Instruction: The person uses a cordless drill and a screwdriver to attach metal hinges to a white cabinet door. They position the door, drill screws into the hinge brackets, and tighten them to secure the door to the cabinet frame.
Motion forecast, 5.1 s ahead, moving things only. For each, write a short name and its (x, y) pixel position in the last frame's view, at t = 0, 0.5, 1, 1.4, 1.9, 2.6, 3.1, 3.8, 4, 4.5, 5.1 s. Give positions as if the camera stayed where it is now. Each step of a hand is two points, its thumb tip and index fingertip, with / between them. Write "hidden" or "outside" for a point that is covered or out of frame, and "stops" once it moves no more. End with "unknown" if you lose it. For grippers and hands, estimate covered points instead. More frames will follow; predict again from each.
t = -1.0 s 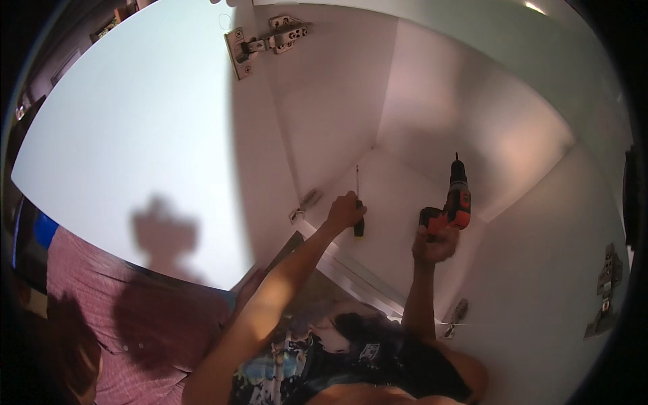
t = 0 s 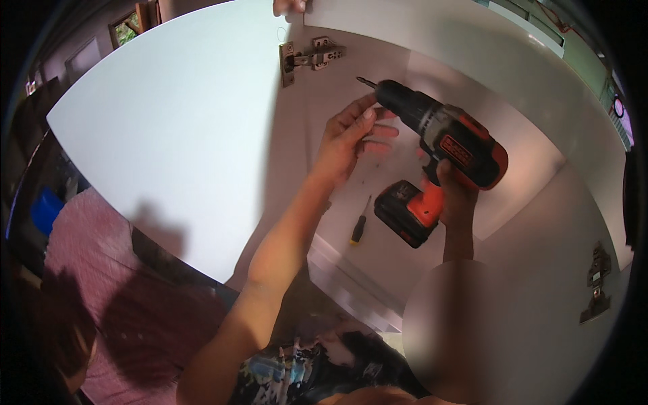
orange and black cordless drill: (446, 152) (424, 124) (428, 127) (430, 122) (427, 119) (425, 127) (468, 205) (458, 132) (452, 119) (454, 116) (459, 113)
left hand: (372, 108)/(381, 100) (367, 76)/(375, 75) (364, 78)/(376, 77) (338, 82)/(360, 76) (334, 68)/(344, 62) (336, 63)/(343, 56) (383, 201)/(374, 198) (398, 84)/(409, 82) (395, 70)/(406, 72) (396, 68)/(405, 71) (373, 82)/(366, 69)
right hand: (437, 158)/(441, 139) (407, 130)/(414, 115) (409, 132)/(415, 122) (416, 122)/(415, 114) (408, 126)/(412, 117) (416, 131)/(418, 113) (455, 198)/(461, 185) (449, 134)/(452, 114) (442, 118)/(442, 107) (442, 117)/(443, 101) (447, 114)/(446, 104)

